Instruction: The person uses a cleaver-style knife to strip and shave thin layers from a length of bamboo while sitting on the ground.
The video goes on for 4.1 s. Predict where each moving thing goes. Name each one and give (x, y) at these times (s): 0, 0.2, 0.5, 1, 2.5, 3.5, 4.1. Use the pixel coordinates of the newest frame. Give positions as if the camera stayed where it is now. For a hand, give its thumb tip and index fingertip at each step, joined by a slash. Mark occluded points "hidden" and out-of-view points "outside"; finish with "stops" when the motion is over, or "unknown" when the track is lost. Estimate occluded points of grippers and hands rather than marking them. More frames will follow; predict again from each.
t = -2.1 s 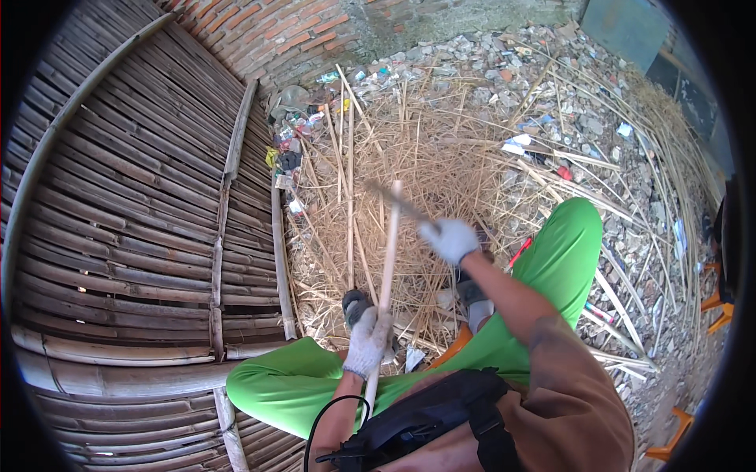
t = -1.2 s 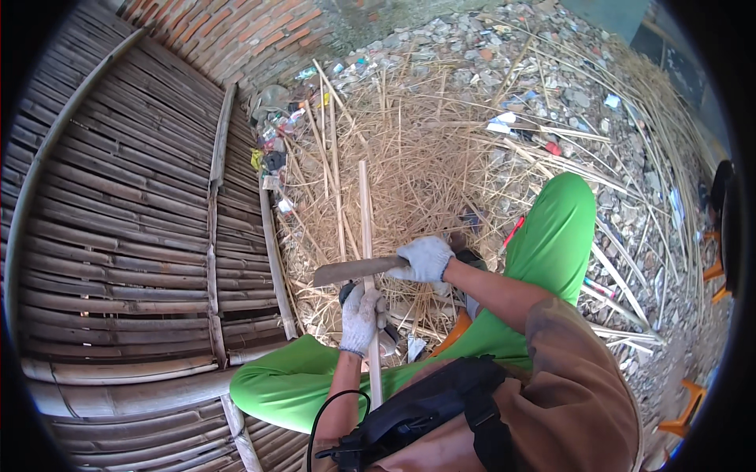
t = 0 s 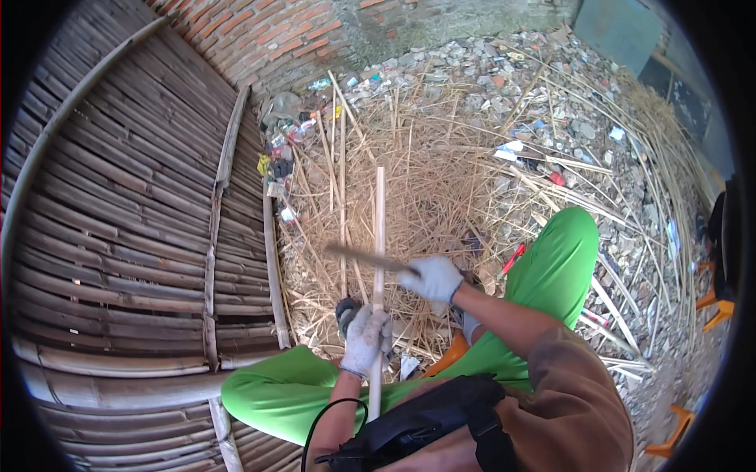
long bamboo strip: (378, 313) (370, 325) (392, 305) (440, 274) (400, 260) (401, 237) (275, 265)
cleaver-style knife: (390, 263) (381, 276) (430, 222) (471, 222) (423, 215) (411, 241) (368, 306)
left hand: (382, 314)/(383, 320) (376, 321)/(376, 328) (391, 316)/(394, 323) (412, 364)/(410, 349) (401, 290)/(411, 292) (420, 307)/(422, 294) (278, 267)/(281, 251)
right hand: (399, 278)/(413, 275) (393, 282)/(410, 276) (414, 232)/(422, 244) (453, 195)/(455, 201) (419, 233)/(424, 239) (400, 268)/(406, 270) (387, 321)/(390, 310)

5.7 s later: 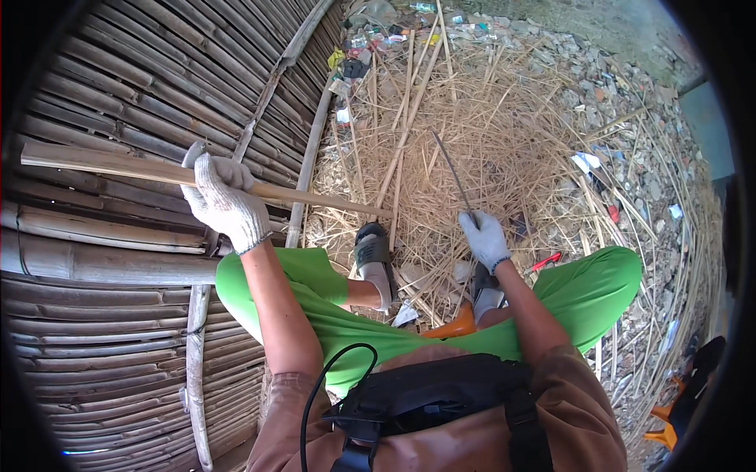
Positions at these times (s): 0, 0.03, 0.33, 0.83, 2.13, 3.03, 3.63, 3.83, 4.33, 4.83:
long bamboo strip: (219, 181) (219, 181) (222, 179) (227, 184) (235, 207) (242, 207) (247, 203) (241, 211) (259, 191) (274, 193)
cleaver-style knife: (465, 201) (466, 201) (466, 201) (458, 208) hidden hidden hidden hidden (444, 195) (469, 196)
left hand: (202, 156)/(199, 144) (203, 156)/(200, 144) (211, 154)/(208, 142) (214, 158)/(214, 149) (197, 185)/(191, 185) (195, 181)/(196, 185) (194, 183)/(203, 195) (192, 184)/(207, 200) (247, 165)/(254, 170) (226, 174)/(236, 179)
right hand: (463, 217)/(466, 222) (463, 217)/(466, 222) (463, 217)/(467, 222) (459, 221)/(465, 230) (407, 257)/(410, 257) (401, 255)/(403, 256) (400, 254)/(401, 254) (396, 254)/(398, 257) (441, 199)/(441, 205) (464, 201)/(459, 212)

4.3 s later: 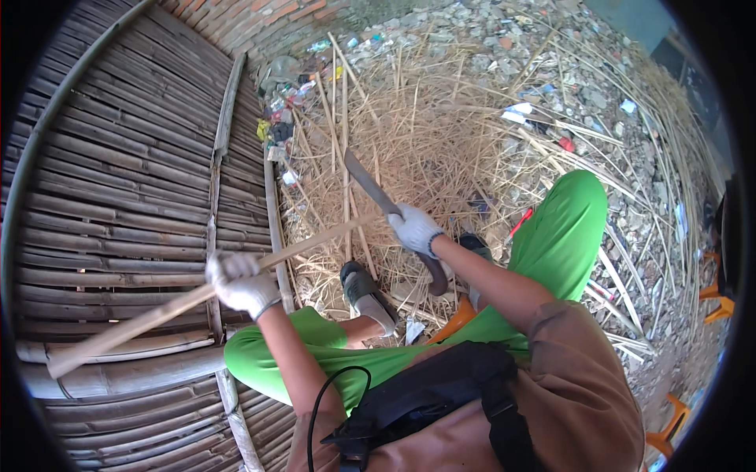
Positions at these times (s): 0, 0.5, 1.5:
long bamboo strip: (230, 276) (242, 273) (249, 269)
cleaver-style knife: (392, 212) (411, 203) (411, 203)
left hand: (213, 259)/(220, 260) (199, 272)/(208, 274) (212, 263)/(222, 273)
right hand: (391, 217)/(394, 222) (407, 210)/(409, 222) (410, 200)/(411, 211)

